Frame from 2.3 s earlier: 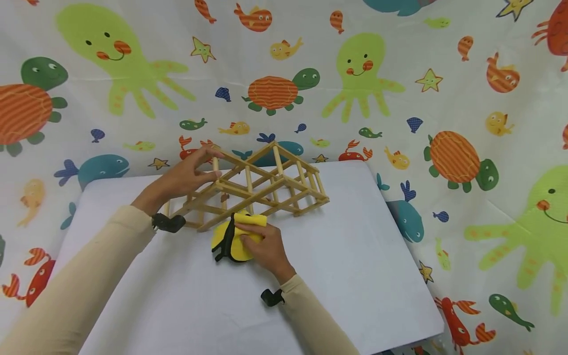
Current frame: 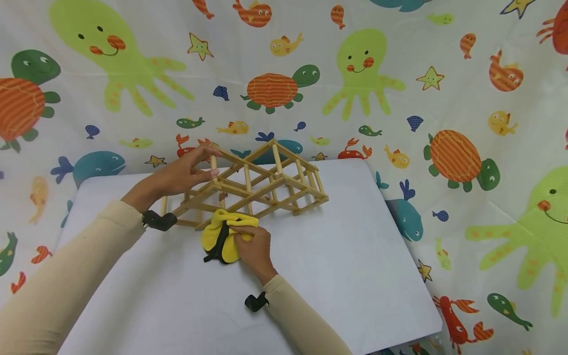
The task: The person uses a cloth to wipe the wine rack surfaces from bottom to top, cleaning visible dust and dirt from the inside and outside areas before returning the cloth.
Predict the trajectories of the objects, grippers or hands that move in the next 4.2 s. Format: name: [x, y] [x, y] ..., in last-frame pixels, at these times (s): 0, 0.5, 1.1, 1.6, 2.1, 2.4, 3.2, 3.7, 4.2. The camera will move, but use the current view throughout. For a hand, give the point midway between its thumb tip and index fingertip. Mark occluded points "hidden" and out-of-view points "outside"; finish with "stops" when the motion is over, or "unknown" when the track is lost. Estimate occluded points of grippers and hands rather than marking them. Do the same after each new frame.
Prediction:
yellow and black cleaning cloth: [225, 236] [240, 232] [245, 234] [248, 236] [220, 227] [198, 225] [181, 238] [177, 245] [164, 251]
right hand: [226, 229] [238, 221] [241, 225] [244, 229] [212, 226] [188, 220] [173, 227] [165, 230] [159, 236]

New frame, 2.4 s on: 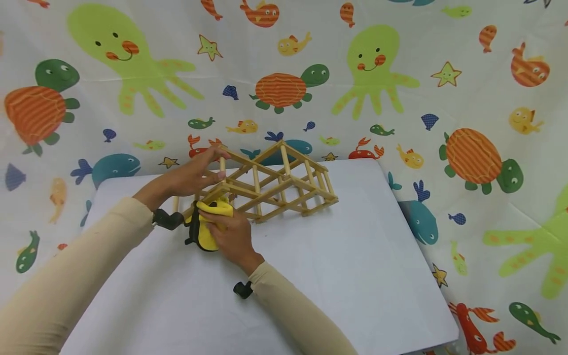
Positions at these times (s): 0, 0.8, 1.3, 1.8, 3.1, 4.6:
yellow and black cleaning cloth: [207, 225] [190, 237] [186, 244] [175, 249] [201, 249] [236, 228]
right hand: [196, 219] [183, 226] [175, 229] [170, 235] [199, 235] [234, 222]

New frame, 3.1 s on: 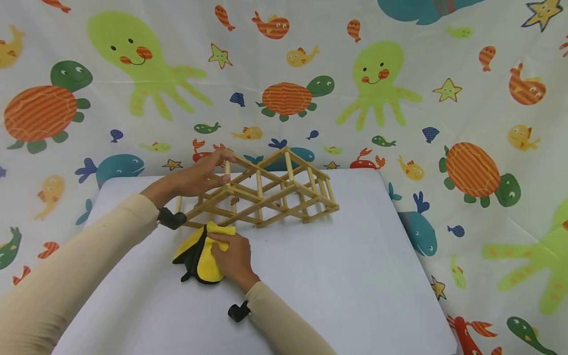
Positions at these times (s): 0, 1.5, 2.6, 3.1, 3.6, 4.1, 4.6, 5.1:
yellow and black cleaning cloth: [204, 252] [240, 232] [207, 254] [237, 225] [245, 200] [247, 202] [244, 206] [285, 204]
right hand: [203, 238] [238, 226] [208, 243] [229, 218] [235, 184] [235, 189] [234, 194] [277, 189]

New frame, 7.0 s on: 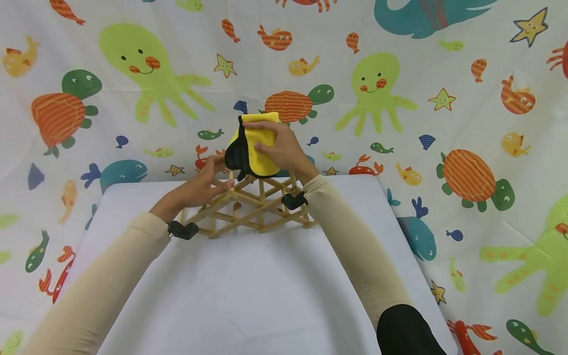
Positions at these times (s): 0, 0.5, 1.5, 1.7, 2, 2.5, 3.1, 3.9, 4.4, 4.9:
yellow and black cleaning cloth: [253, 145] [258, 165] [260, 171] [259, 180] [259, 175] [256, 173] [256, 159] [244, 157] [243, 163] [253, 153]
right hand: [244, 137] [247, 157] [255, 172] [255, 180] [254, 175] [255, 175] [247, 158] [235, 158] [233, 168] [244, 152]

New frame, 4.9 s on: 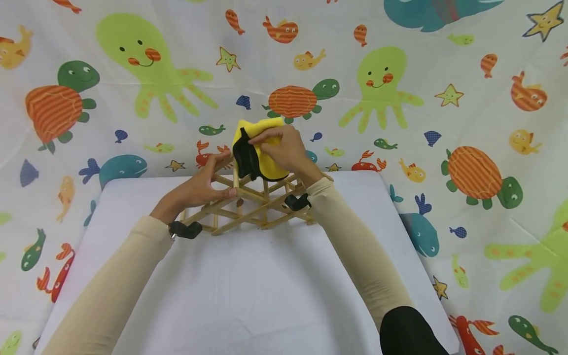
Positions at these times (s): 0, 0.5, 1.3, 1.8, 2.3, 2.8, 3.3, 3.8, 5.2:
yellow and black cleaning cloth: [258, 150] [255, 162] [275, 164] [294, 138] [305, 174] [338, 136] [299, 161] [320, 151] [312, 149]
right hand: [248, 149] [247, 158] [274, 155] [296, 130] [299, 166] [331, 133] [295, 157] [315, 151] [302, 147]

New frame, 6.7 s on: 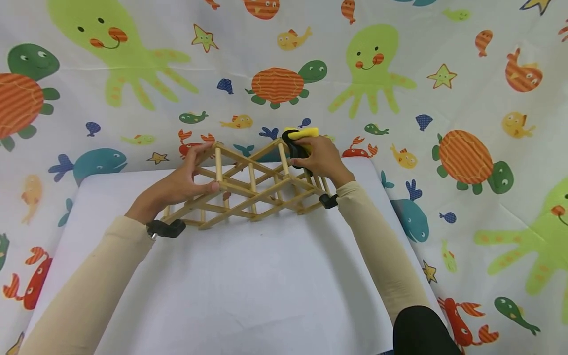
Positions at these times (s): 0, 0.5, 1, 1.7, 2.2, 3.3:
yellow and black cleaning cloth: [300, 142] [300, 141] [307, 143] [313, 155] [304, 151] [316, 163]
right hand: [288, 151] [288, 150] [302, 149] [308, 154] [303, 154] [313, 167]

